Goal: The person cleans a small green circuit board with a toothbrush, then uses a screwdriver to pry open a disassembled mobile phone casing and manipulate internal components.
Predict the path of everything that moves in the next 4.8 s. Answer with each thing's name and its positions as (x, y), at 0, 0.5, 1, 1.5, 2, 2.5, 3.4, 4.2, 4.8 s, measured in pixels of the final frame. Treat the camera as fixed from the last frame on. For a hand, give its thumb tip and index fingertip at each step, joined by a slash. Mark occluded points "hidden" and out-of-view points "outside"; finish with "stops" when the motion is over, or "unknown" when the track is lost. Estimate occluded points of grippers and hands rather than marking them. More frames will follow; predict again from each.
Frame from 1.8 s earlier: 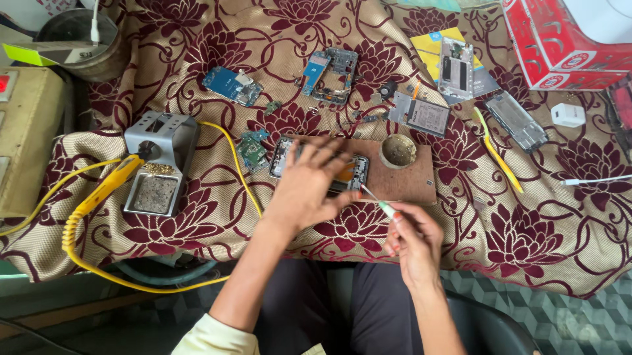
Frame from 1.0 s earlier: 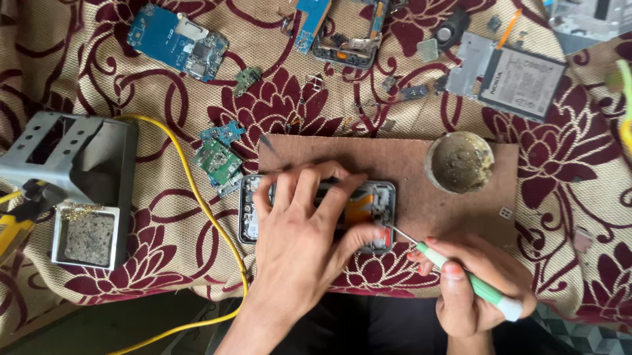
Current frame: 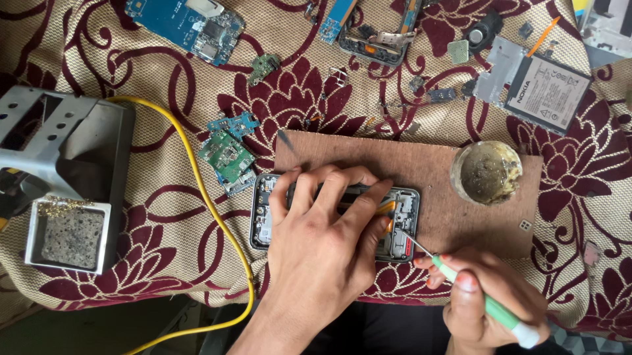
green and white screwdriver: (471, 290) (424, 295) (443, 302) (435, 297) (428, 286) (439, 284) (433, 274) (455, 280) (422, 287)
opened phone with orange ribbon cable: (334, 218) (334, 220) (334, 225) (334, 222) (338, 222) (337, 226) stops
left hand: (384, 226)/(387, 186) (382, 228)/(386, 188) (381, 233)/(383, 194) (383, 228)/(384, 192) (385, 218)/(375, 177) (378, 222)/(373, 173) (385, 225)/(376, 178) (383, 229)/(383, 181) (383, 229)/(379, 184)
right hand: (470, 270)/(457, 255) (416, 282)/(421, 269) (444, 292)/(442, 264) (440, 276)/(435, 259) (436, 273)/(434, 255) (434, 260)/(429, 246) (421, 257)/(433, 259) (451, 264)/(448, 261) (416, 258)/(424, 254)

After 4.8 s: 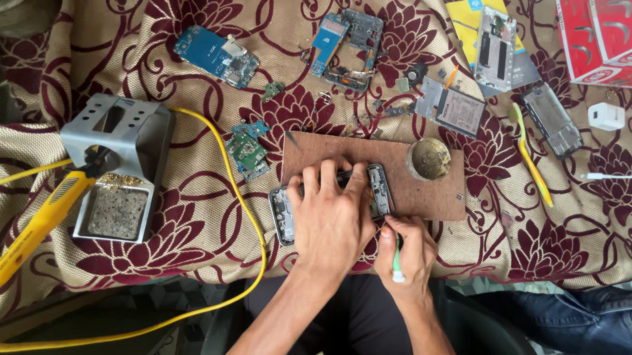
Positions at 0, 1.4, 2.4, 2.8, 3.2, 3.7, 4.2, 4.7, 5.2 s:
green and white screwdriver: (395, 247) (419, 228) (439, 170) (426, 165) (406, 173) (454, 164) (435, 153) (400, 137) (431, 158)
left hand: (364, 198)/(359, 166) (366, 202)/(365, 166) (371, 202)/(372, 170) (369, 202)/(371, 169) (370, 203)/(371, 169) (370, 200)/(369, 169) stops
right hand: (387, 226)/(393, 222) (405, 220)/(421, 216) (430, 176)/(485, 129) (416, 172)/(457, 122) (388, 174)/(388, 152) (489, 126)/(462, 154) (458, 115)/(442, 145) (403, 102)/(401, 127) (457, 124)/(447, 150)

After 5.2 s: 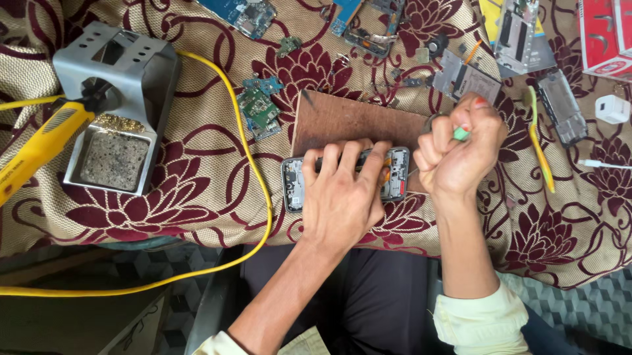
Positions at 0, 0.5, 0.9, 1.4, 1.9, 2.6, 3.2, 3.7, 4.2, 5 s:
green and white screwdriver: (456, 137) (455, 133) (457, 132) (450, 131) (433, 126) (433, 142) (448, 210) (432, 245) stops
right hand: (491, 101)/(475, 129) (489, 94)/(469, 121) (498, 91)/(475, 115) (484, 90)/(467, 117) (449, 95)/(441, 126) (443, 113)/(436, 143) (438, 211)/(449, 217) (427, 241)/(431, 221) stops

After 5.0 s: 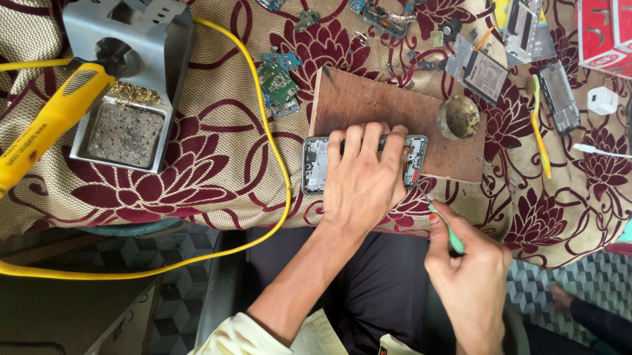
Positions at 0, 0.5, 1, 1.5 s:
green and white screwdriver: (443, 223) (446, 221) (429, 204) (438, 215)
right hand: (436, 223)/(441, 204) (436, 220)/(440, 201) (430, 216)/(429, 200) (433, 215)/(434, 195)

